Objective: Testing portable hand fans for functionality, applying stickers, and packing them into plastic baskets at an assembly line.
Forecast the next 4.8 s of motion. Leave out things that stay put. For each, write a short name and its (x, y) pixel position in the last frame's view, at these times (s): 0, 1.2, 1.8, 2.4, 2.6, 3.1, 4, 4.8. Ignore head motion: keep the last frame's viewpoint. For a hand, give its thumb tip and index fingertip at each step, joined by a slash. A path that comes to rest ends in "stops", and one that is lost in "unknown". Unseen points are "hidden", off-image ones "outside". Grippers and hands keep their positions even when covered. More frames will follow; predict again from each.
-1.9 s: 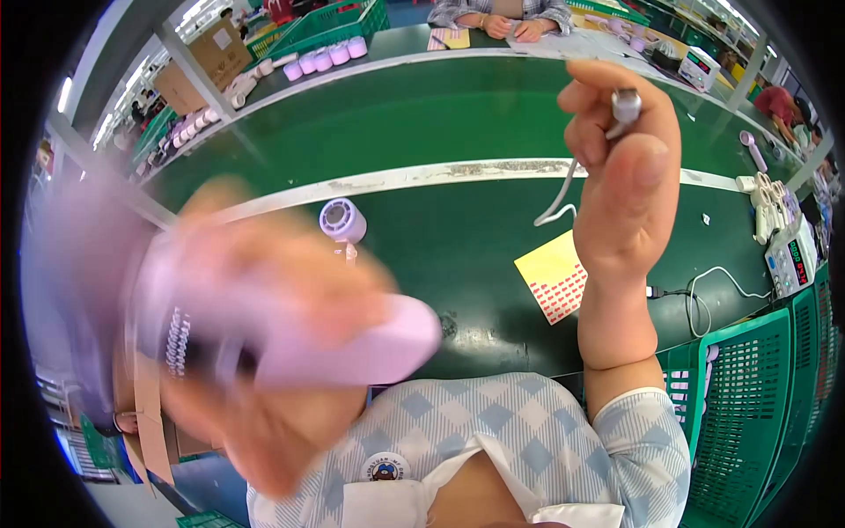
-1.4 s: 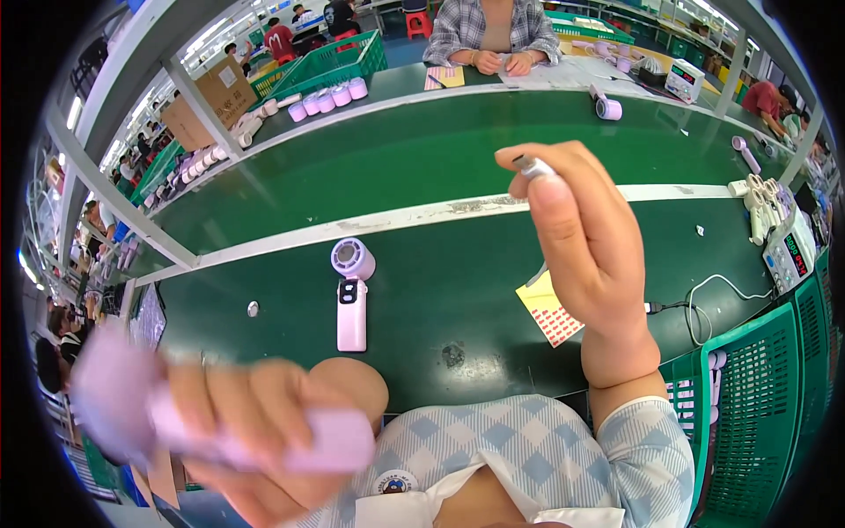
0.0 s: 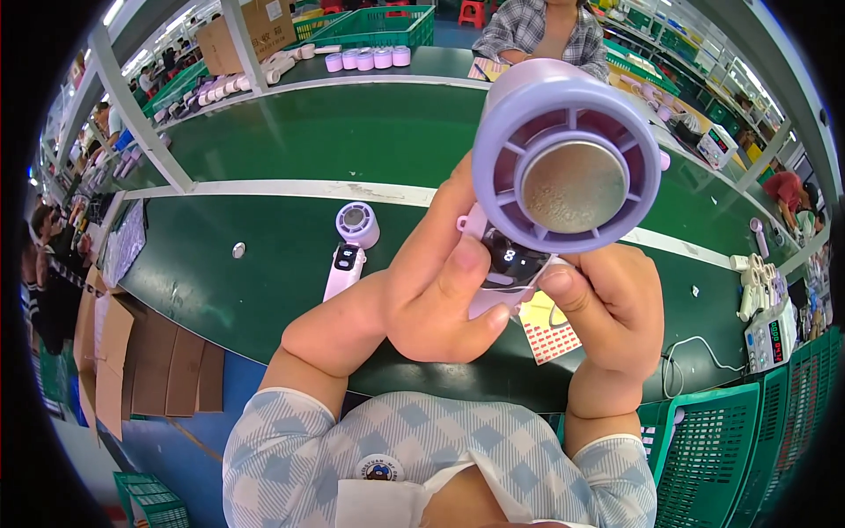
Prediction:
lilac handheld fan: (528, 218) (325, 117) (478, 120) (619, 167) stops
lilac handheld fan: (349, 253) (349, 253) (349, 253) (384, 248) (475, 276) (535, 262) (241, 461) (461, 198)
white USB charging cable: (554, 317) (630, 293) (658, 301) (546, 296) (538, 292) (551, 291) (577, 290) (515, 247)
left hand: (503, 256)/(539, 167) (383, 203)/(346, 125) (486, 136)/(479, 131) (391, 294)/(372, 289) (457, 335)/(437, 290) (509, 330)/(494, 261) (256, 489)/(149, 388) (443, 185)/(462, 182)
right hand: (539, 282)/(549, 296) (679, 217)/(671, 222) (782, 311)/(754, 294) (571, 211)/(558, 200) (547, 202)/(533, 172) (669, 243)/(600, 145) (639, 224)/(605, 162) (525, 257)/(527, 272)

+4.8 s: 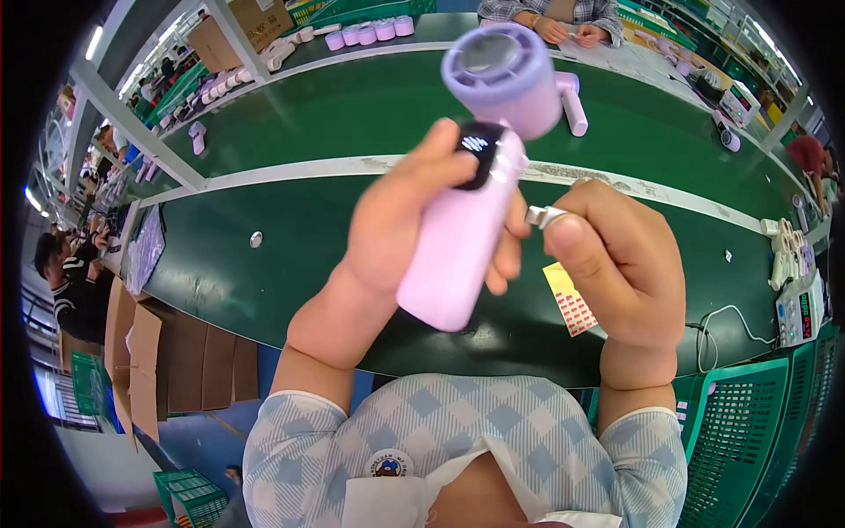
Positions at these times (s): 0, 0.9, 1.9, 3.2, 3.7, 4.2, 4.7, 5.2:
lilac handheld fan: (478, 165) (490, 193) (162, 295) (361, 67) (276, 105) (463, 84) (485, 93) (558, 77)
white USB charging cable: (544, 218) (557, 230) (587, 286) (655, 315) (669, 278) (684, 245) (732, 231) (708, 369)
left hand: (457, 152)/(479, 147) (503, 240)/(525, 146) (241, 264)/(309, 148) (371, 69)/(407, 20) (344, 46)/(374, 11) (469, 70)/(478, 66) (496, 99)/(487, 101) (609, 327)/(635, 318)
right hand: (556, 228)/(559, 246) (547, 251)/(562, 268) (601, 227)/(602, 216) (561, 382)/(534, 304) (757, 338)/(753, 322) (576, 206)/(541, 161) (749, 273)/(740, 251) (748, 473)/(741, 449)

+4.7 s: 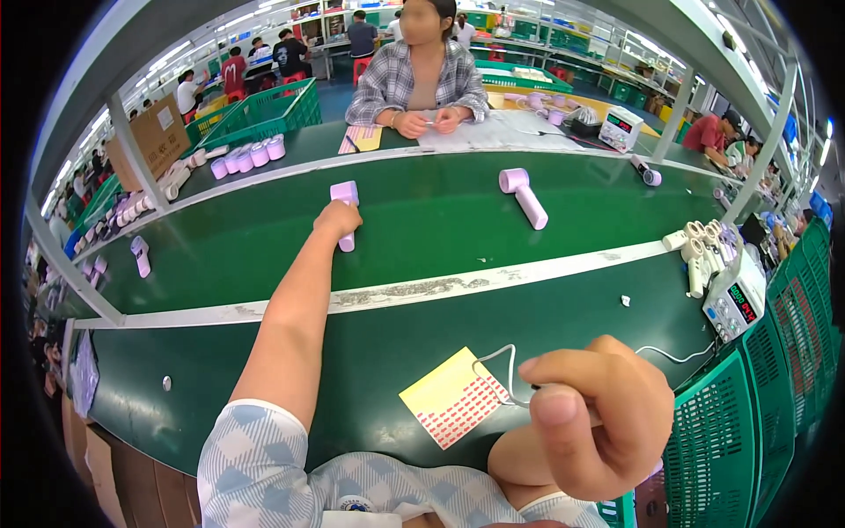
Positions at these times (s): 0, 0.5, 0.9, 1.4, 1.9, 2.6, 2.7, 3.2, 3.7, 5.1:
lilac handheld fan: (345, 211) (301, 246) stops
white USB charging cable: (510, 363) (485, 514) outside (364, 507) (362, 513) (414, 505) (408, 502) (404, 489) (413, 469) (419, 465)
left hand: (353, 216)/(346, 219) (342, 487)/(369, 479) outside outside outside outside outside outside outside outside
right hand: (540, 406)/(529, 379) outside outside outside outside outside outside outside outside outside

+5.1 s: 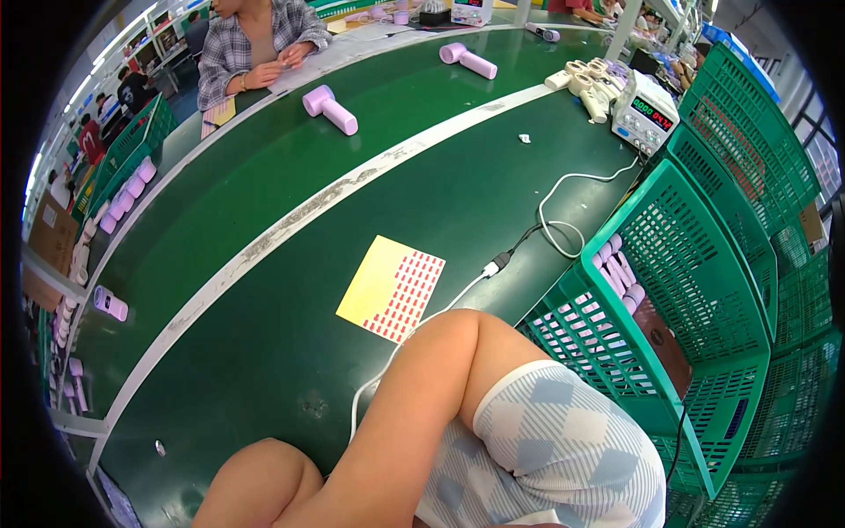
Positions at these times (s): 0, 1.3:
white USB charging cable: (383, 370) (372, 385)

